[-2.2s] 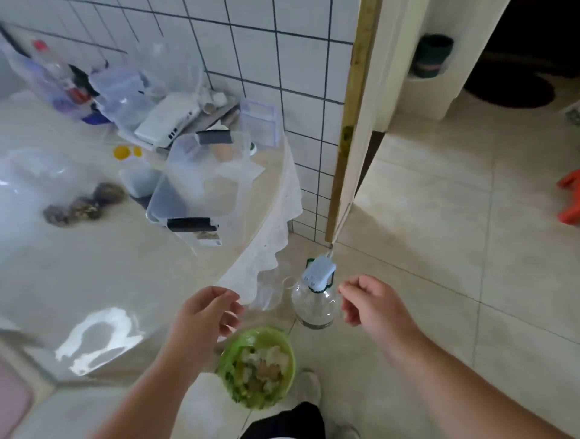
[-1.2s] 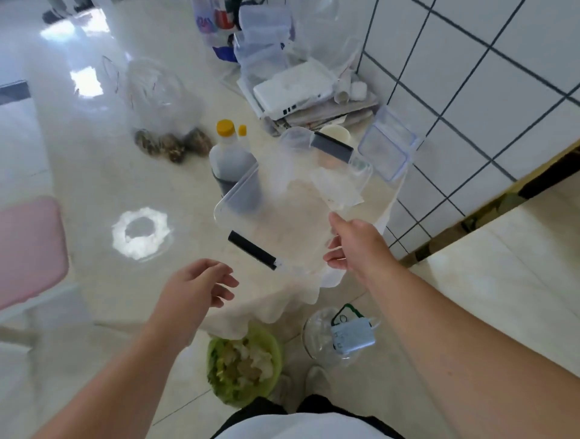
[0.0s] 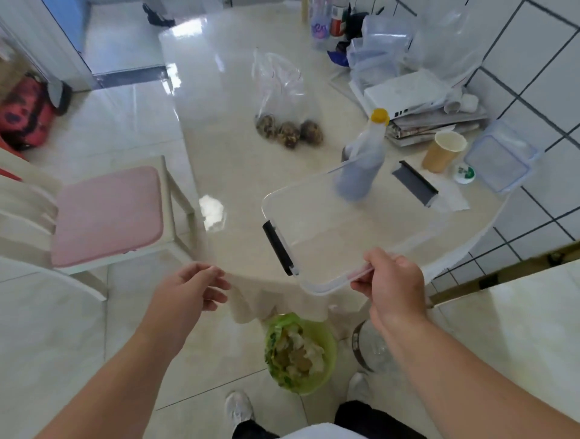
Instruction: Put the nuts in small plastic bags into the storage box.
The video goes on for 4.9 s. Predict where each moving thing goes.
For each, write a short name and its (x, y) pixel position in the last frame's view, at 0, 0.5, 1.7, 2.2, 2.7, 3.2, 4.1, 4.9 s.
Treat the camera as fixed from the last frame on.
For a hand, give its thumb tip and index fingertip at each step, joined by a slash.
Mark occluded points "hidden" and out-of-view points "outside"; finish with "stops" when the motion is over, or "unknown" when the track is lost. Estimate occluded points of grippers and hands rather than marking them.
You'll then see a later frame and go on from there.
clear storage box with black latches: (352, 224) (244, 242) (126, 167) (215, 135) (265, 140) (285, 142) (277, 123) (277, 123)
small red-striped zip bag of nuts: (266, 116) (266, 116) (266, 116) (266, 116) (266, 116) (266, 116) (266, 116) (279, 111)
left hand: (214, 273)/(222, 279) (122, 293)/(130, 300) (43, 189)/(44, 193) (145, 124)/(145, 127) (217, 112)/(218, 115) (238, 92)/(239, 100) (253, 73)/(251, 73) (279, 62)/(274, 62)
right hand: (364, 255)/(364, 265) (281, 271)/(287, 278) (168, 183)/(166, 186) (237, 157)/(236, 162) (271, 166)/(275, 168) (293, 160)/(293, 159) (300, 99)/(298, 99) (283, 83)/(285, 74)

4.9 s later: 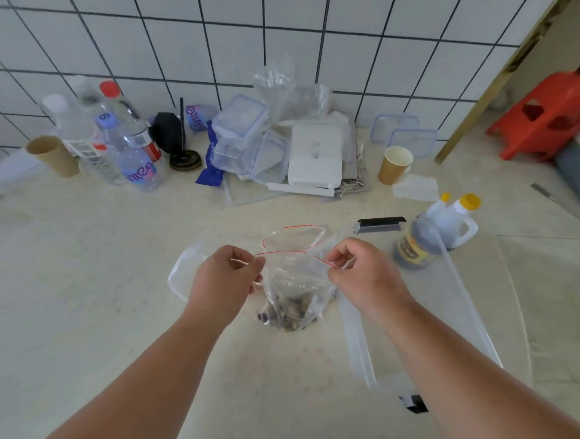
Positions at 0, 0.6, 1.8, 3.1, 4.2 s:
small red-striped zip bag of nuts: (292, 290) (293, 298) (283, 304) (277, 312) (288, 309)
left hand: (259, 257)/(252, 264) (244, 279)/(249, 279) (260, 277)/(263, 283) (261, 295)/(262, 302) (257, 291)/(260, 301)
right hand: (332, 272)/(330, 264) (334, 275)/(329, 269) (285, 280)/(289, 279) (281, 295)/(281, 297) (298, 289)/(302, 292)

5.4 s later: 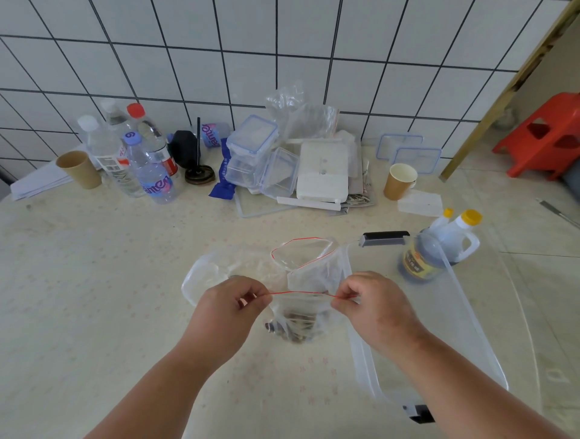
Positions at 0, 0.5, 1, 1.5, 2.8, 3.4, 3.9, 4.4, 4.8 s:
small red-striped zip bag of nuts: (299, 317) (300, 313) (314, 319) (320, 322) (287, 322) (302, 321) (296, 327) stops
small red-striped zip bag of nuts: (315, 279) (315, 279) (315, 279) (315, 279) (315, 279) (315, 279) (315, 279) (306, 291) (307, 298)
left hand: (263, 296)/(266, 305) (256, 292)/(261, 294) (309, 302)/(310, 285) (319, 294)/(318, 296) (267, 301)/(269, 308) (260, 305)/(262, 315) (270, 290)/(263, 315) (297, 291)/(298, 283) (277, 288)/(279, 294)
right hand: (333, 303)/(341, 305) (341, 295)/(349, 300) (333, 303)/(342, 305) (334, 305)/(338, 306) (286, 300)/(290, 303) (338, 307)/(354, 311) (332, 279)/(348, 295) (313, 278)/(315, 273) (333, 291)/(332, 282)

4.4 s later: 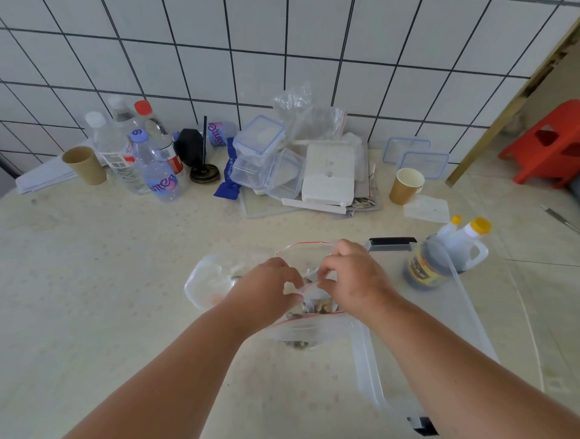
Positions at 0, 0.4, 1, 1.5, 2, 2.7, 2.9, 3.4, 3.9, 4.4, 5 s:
small red-striped zip bag of nuts: (313, 298) (313, 304) (309, 302) (305, 301) (289, 301) (289, 307) (291, 306) (297, 306) (302, 303) (304, 302) (307, 301)
left hand: (301, 296)/(302, 287) (281, 292)/(284, 298) (282, 288)/(284, 296) (272, 282)/(272, 289) (270, 280)/(274, 288) (279, 284)/(282, 289) (276, 283)/(281, 289) (279, 288)/(282, 298) (277, 288)/(282, 300) (272, 286)/(275, 296) (269, 284)/(272, 294)
right hand: (318, 282)/(320, 278) (337, 296)/(337, 287) (332, 293)/(336, 292) (331, 287)/(336, 287) (298, 286)/(299, 277) (295, 286)/(290, 289) (308, 289)/(300, 290) (313, 291)/(313, 292) (320, 291)/(321, 291) (327, 290)/(332, 292) (337, 290)/(342, 292)

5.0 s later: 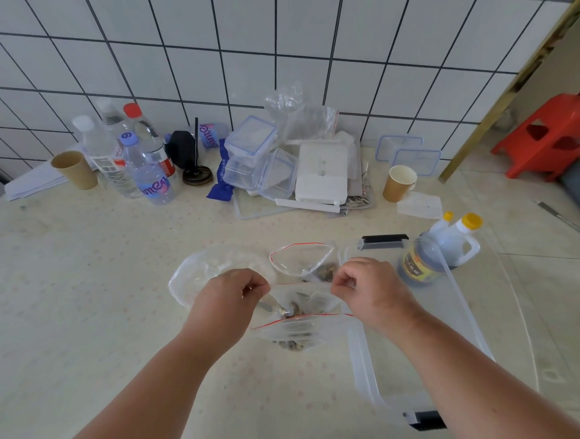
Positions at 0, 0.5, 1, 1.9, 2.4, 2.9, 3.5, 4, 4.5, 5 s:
small red-striped zip bag of nuts: (301, 301) (303, 300) (330, 303) (305, 303) (286, 308) (305, 301) stops
small red-striped zip bag of brown nuts: (306, 262) (306, 262) (306, 262) (306, 262) (306, 262) (306, 262) (306, 262) (306, 252) (308, 243) (301, 255)
left hand: (263, 285)/(266, 295) (261, 286)/(265, 292) (332, 285)/(331, 284) (266, 286)/(269, 293) (276, 287)/(276, 292) (259, 293)/(262, 302) (276, 257)/(281, 255) (273, 254)/(275, 252) (270, 236)/(275, 236) (269, 258)/(271, 259)
right hand: (331, 289)/(336, 291) (336, 291)/(347, 291) (332, 291)/(340, 290) (340, 294)/(348, 294) (281, 289)/(287, 287) (344, 296)/(357, 299) (324, 259)/(317, 252) (326, 252)/(327, 250) (339, 247)/(345, 242) (331, 262)/(344, 259)

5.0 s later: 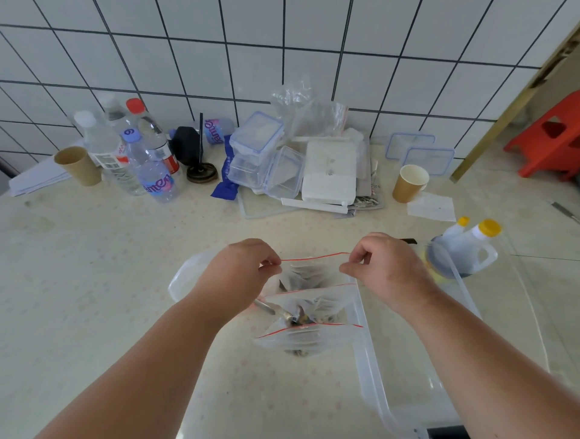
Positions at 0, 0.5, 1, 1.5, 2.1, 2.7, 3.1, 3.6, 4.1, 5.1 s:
small red-striped zip bag of brown nuts: (311, 272) (291, 273) (294, 272) (304, 271) (300, 272) (302, 276) (301, 268) (305, 268) (296, 270) (302, 268)
left hand: (274, 263)/(277, 263) (281, 267)/(284, 253) (290, 254)/(287, 258) (271, 259)/(273, 262) (279, 261)/(286, 250) (280, 253)/(287, 256) (262, 254)/(274, 262) (267, 253)/(272, 259) (265, 264)/(291, 256) (276, 257)/(280, 256)
right hand: (339, 268)/(353, 265) (297, 271)/(305, 268) (309, 256)/(295, 253) (310, 247)/(309, 248) (306, 251)/(295, 248) (295, 252)/(298, 255) (339, 253)/(322, 246) (335, 256)/(326, 245) (297, 276)/(303, 261) (315, 267)/(325, 261)

